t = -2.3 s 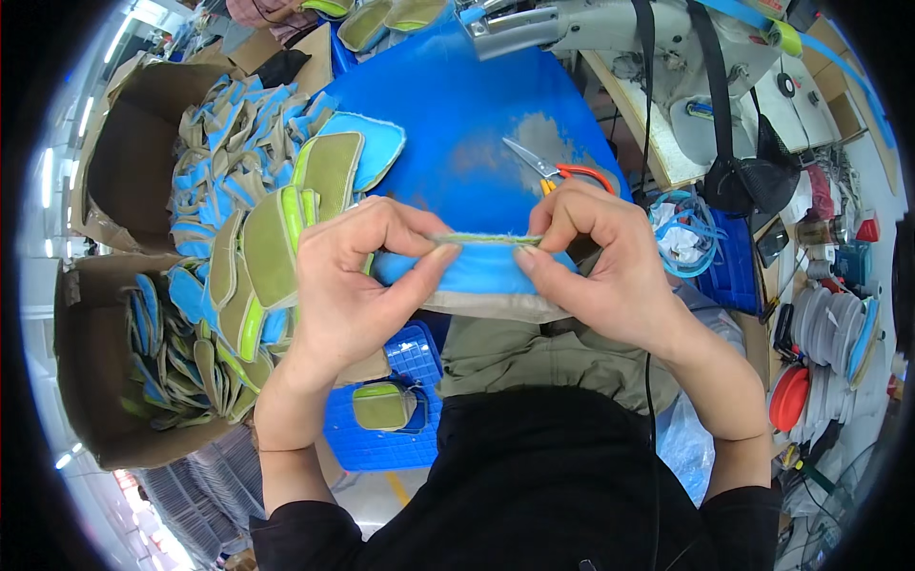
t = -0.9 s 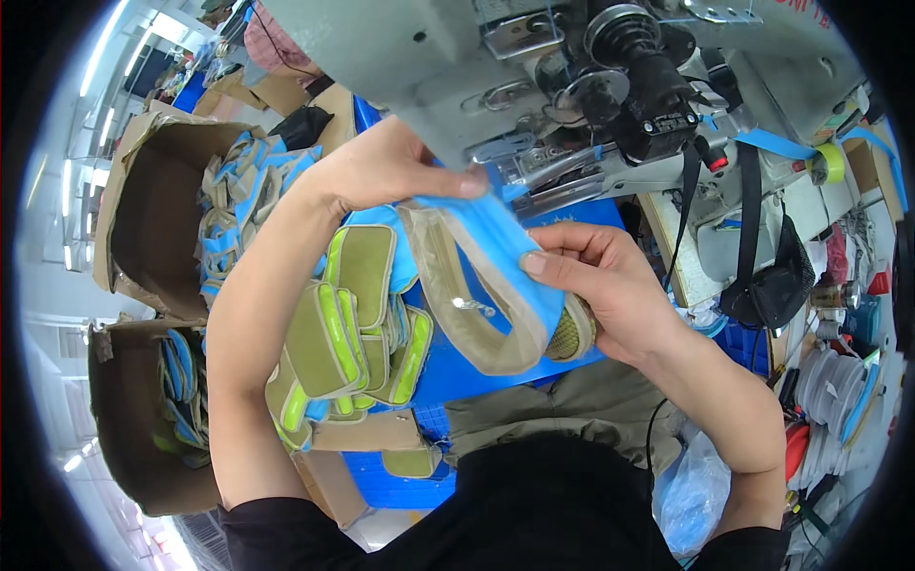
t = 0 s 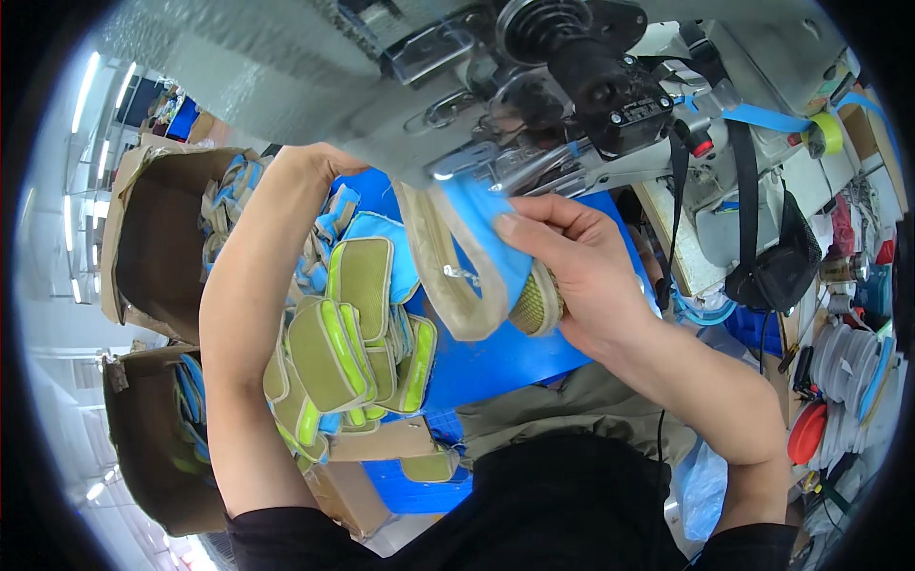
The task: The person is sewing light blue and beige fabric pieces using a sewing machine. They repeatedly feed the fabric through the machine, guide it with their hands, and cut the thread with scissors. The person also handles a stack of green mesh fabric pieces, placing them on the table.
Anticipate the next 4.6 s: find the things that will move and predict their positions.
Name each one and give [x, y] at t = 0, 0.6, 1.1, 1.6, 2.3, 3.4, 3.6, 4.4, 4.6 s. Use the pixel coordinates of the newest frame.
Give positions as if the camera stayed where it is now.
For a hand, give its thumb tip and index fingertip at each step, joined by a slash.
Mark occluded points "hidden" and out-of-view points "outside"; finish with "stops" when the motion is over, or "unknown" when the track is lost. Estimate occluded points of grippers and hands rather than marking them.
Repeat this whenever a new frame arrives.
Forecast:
light blue and beige fabric pouch with green mesh panel: [475, 257] [459, 269] [521, 325] [520, 334] hidden [525, 354] stops
left hand: [428, 102]/[432, 65] [422, 172]/[426, 127] [488, 200]/[463, 182] [489, 204]/[480, 200] [499, 202]/[478, 202] [507, 197]/[480, 202] [497, 192]/[476, 205] [496, 190]/[472, 184] [494, 193]/[472, 186]
right hand: [507, 223]/[495, 212] [491, 248]/[486, 240] [551, 314]/[552, 304] [552, 326]/[552, 318] unknown

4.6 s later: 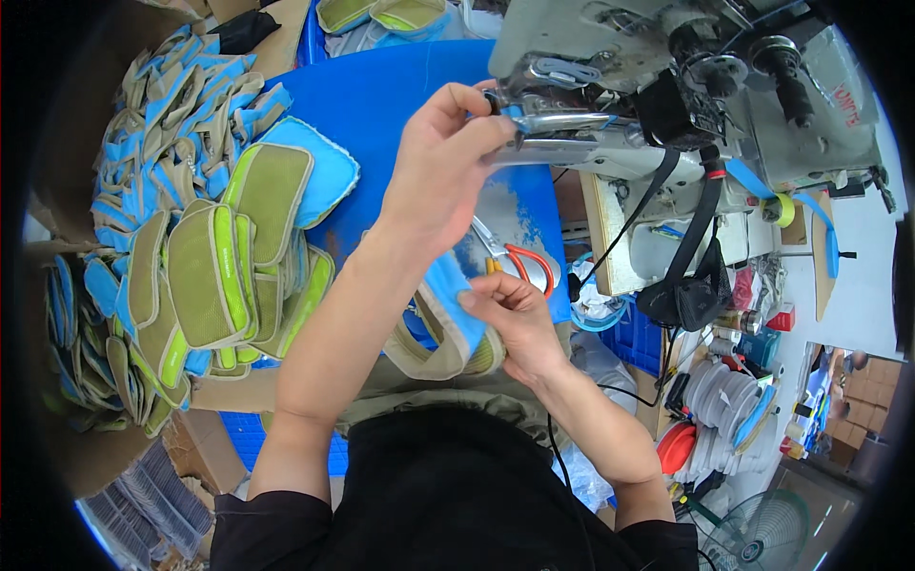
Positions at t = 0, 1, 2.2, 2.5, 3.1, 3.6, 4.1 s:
light blue and beige fabric pouch with green mesh panel: [445, 314] [433, 304] [463, 347] [440, 312] [455, 181] [480, 172] [492, 267]
left hand: [510, 130]/[489, 113] [380, 220]/[387, 230] [434, 293]/[410, 285] [436, 226]/[403, 203] [438, 70]/[463, 42] [434, 75]/[415, 41] [495, 396]/[517, 379]
right hand: [465, 299]/[464, 291] [466, 327]/[468, 317] [507, 363]/[502, 340] [488, 313]/[468, 287] [509, 152]/[495, 149] [520, 149]/[506, 146] [543, 314]/[512, 304]

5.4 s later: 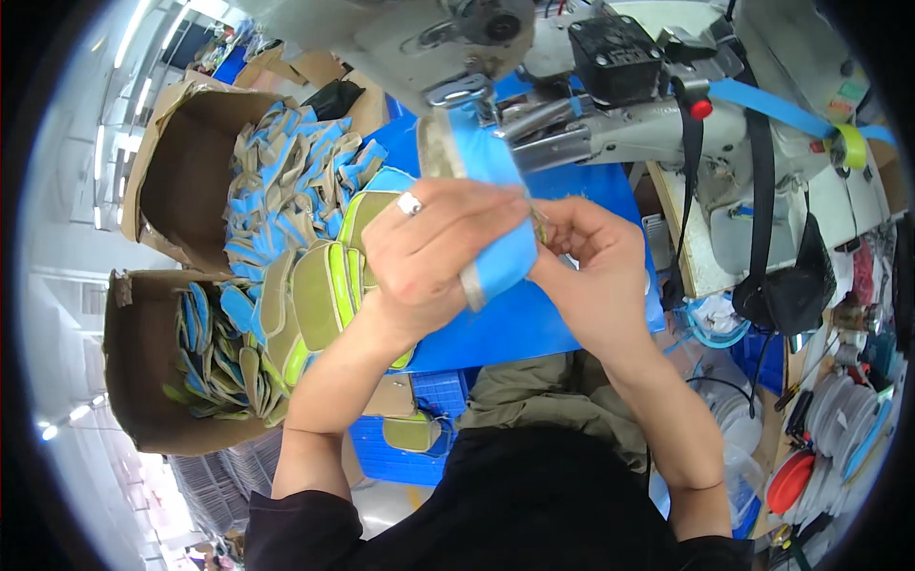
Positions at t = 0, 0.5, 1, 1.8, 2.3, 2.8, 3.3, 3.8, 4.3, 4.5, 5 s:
light blue and beige fabric pouch with green mesh panel: [483, 200] [481, 196] [484, 189] [462, 208] [486, 197] [480, 194] [475, 209] [492, 206] [466, 213] [458, 207] [499, 221]
left hand: [516, 236]/[514, 208] [504, 217]/[507, 179] [505, 188]/[504, 165] [480, 203]/[459, 172] [501, 209]/[501, 188] [495, 182]/[495, 160] [481, 197]/[487, 172] [495, 207]/[507, 185] [466, 177]/[453, 142] [452, 158]/[430, 120] [500, 217]/[513, 187]
right hand: [514, 240]/[514, 217] [510, 221]/[515, 205] [516, 201]/[521, 171] [495, 196]/[518, 182] [499, 204]/[511, 187] [498, 179]/[519, 158] [493, 190]/[512, 174] [509, 200]/[518, 176] [495, 197]/[506, 173] [497, 201]/[505, 176] [514, 210]/[511, 184]

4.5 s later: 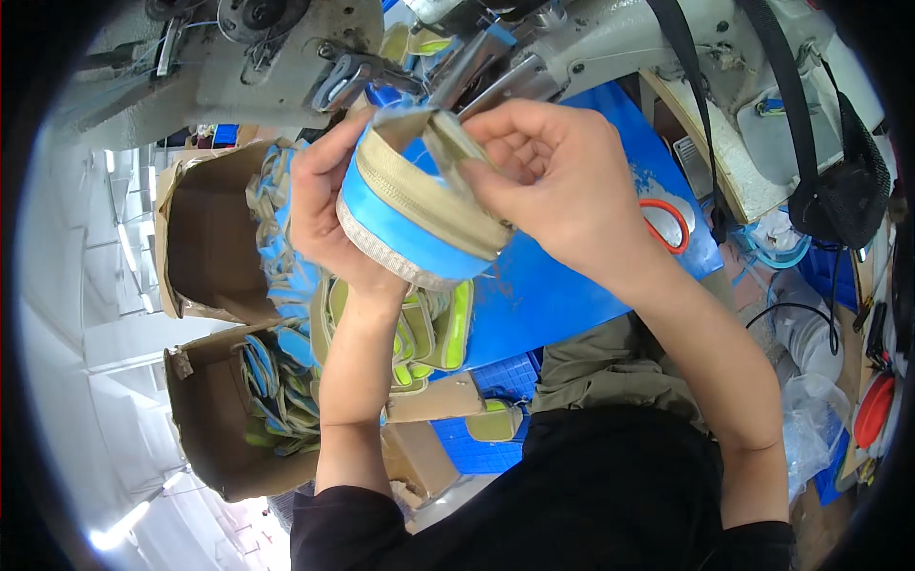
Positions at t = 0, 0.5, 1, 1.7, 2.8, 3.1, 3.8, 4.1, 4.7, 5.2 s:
light blue and beige fabric pouch with green mesh panel: [422, 200] [477, 199] [479, 200] [437, 218] [438, 188] [416, 193] [411, 195] [428, 205] [453, 183] [444, 178]
left hand: [391, 152]/[355, 122] [475, 195]/[470, 158] [462, 180]/[456, 135] [464, 206]/[441, 143] [444, 173]/[426, 123] [441, 182]/[413, 125] [432, 185]/[418, 126] [445, 193]/[425, 135] [448, 184]/[444, 135] [444, 172]/[430, 124]
right hand: [464, 178]/[469, 146] [493, 180]/[482, 153] [490, 169]/[476, 143] [479, 197]/[476, 166] [473, 167]/[471, 144] [454, 152]/[455, 142] [455, 162]/[459, 152] [456, 158]/[458, 150] [475, 158]/[469, 154] [465, 156]/[463, 136]

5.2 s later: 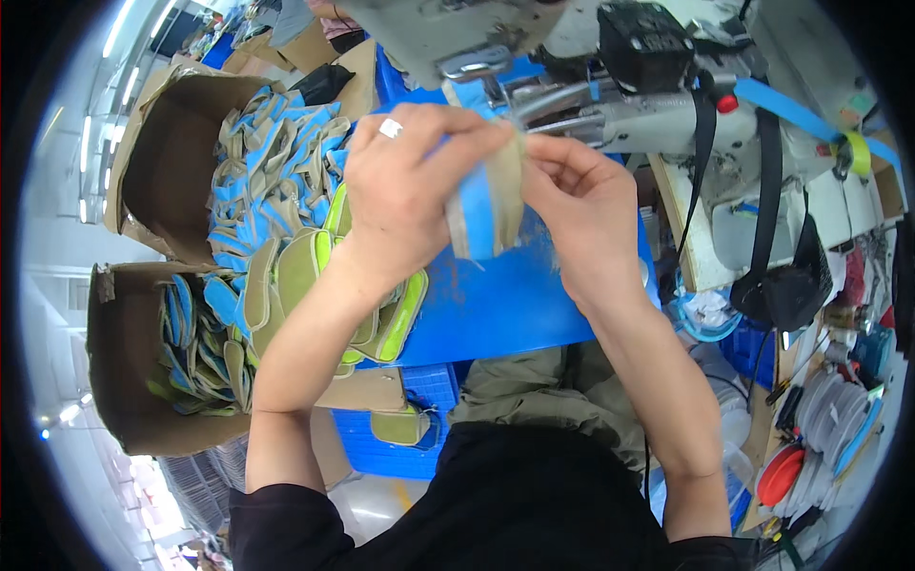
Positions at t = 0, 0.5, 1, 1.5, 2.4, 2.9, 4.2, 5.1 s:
light blue and beige fabric pouch with green mesh panel: [483, 178] [480, 179] [486, 185] [473, 172] [482, 175] [496, 195] stops
left hand: [483, 173]/[497, 128] [488, 183]/[501, 136] [482, 172]/[507, 132] [475, 138]/[485, 134] [505, 154]/[493, 130] [512, 136]/[492, 110] [525, 131]/[490, 91] [508, 198]/[513, 176]
right hand: [511, 167]/[509, 149] [503, 171]/[510, 157] [508, 167]/[513, 148] [498, 176]/[518, 155] [506, 185]/[517, 160] [512, 186]/[517, 152] [531, 183]/[518, 157] [542, 224]/[529, 183]

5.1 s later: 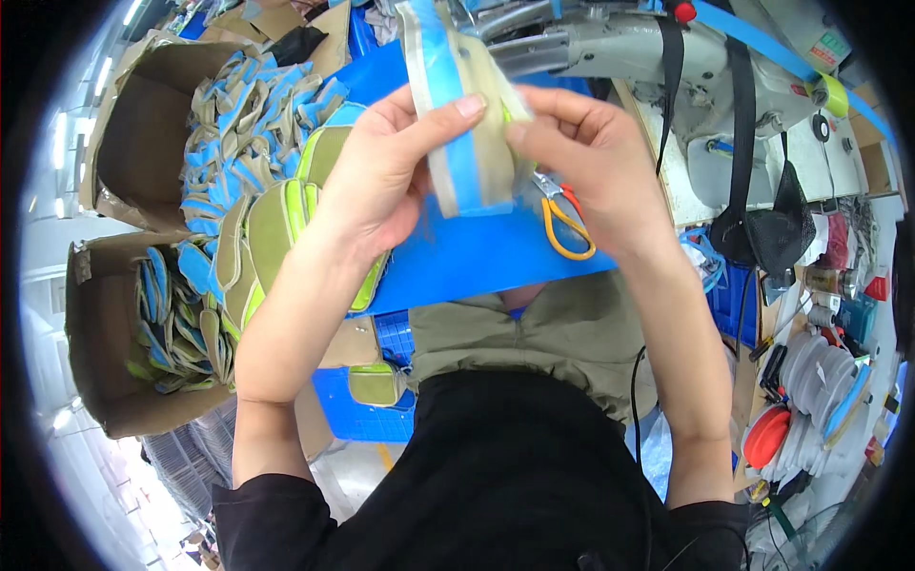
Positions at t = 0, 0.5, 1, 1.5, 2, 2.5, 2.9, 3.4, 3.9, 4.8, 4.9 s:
light blue and beige fabric pouch with green mesh panel: [465, 114] [461, 103] [460, 97] [461, 95] [455, 86] [452, 78] [447, 77] [452, 85] [446, 75] stops
left hand: [473, 106]/[480, 94] [480, 83]/[485, 89] [476, 64]/[477, 66] [475, 59]/[474, 65] [475, 77]/[481, 74] [473, 59]/[481, 61] [451, 72]/[469, 70] [466, 68]/[478, 74] [456, 72]/[465, 67] [457, 56]/[464, 47] [460, 75]/[463, 57]
right hand: [508, 132]/[495, 101] [504, 159]/[497, 135] [501, 144]/[495, 119] [498, 136]/[494, 113] [493, 112]/[489, 93] [486, 93]/[483, 76] [483, 105]/[486, 77] [493, 118]/[492, 95] [483, 98]/[487, 74] [483, 103]/[484, 75] [479, 106]/[481, 76]

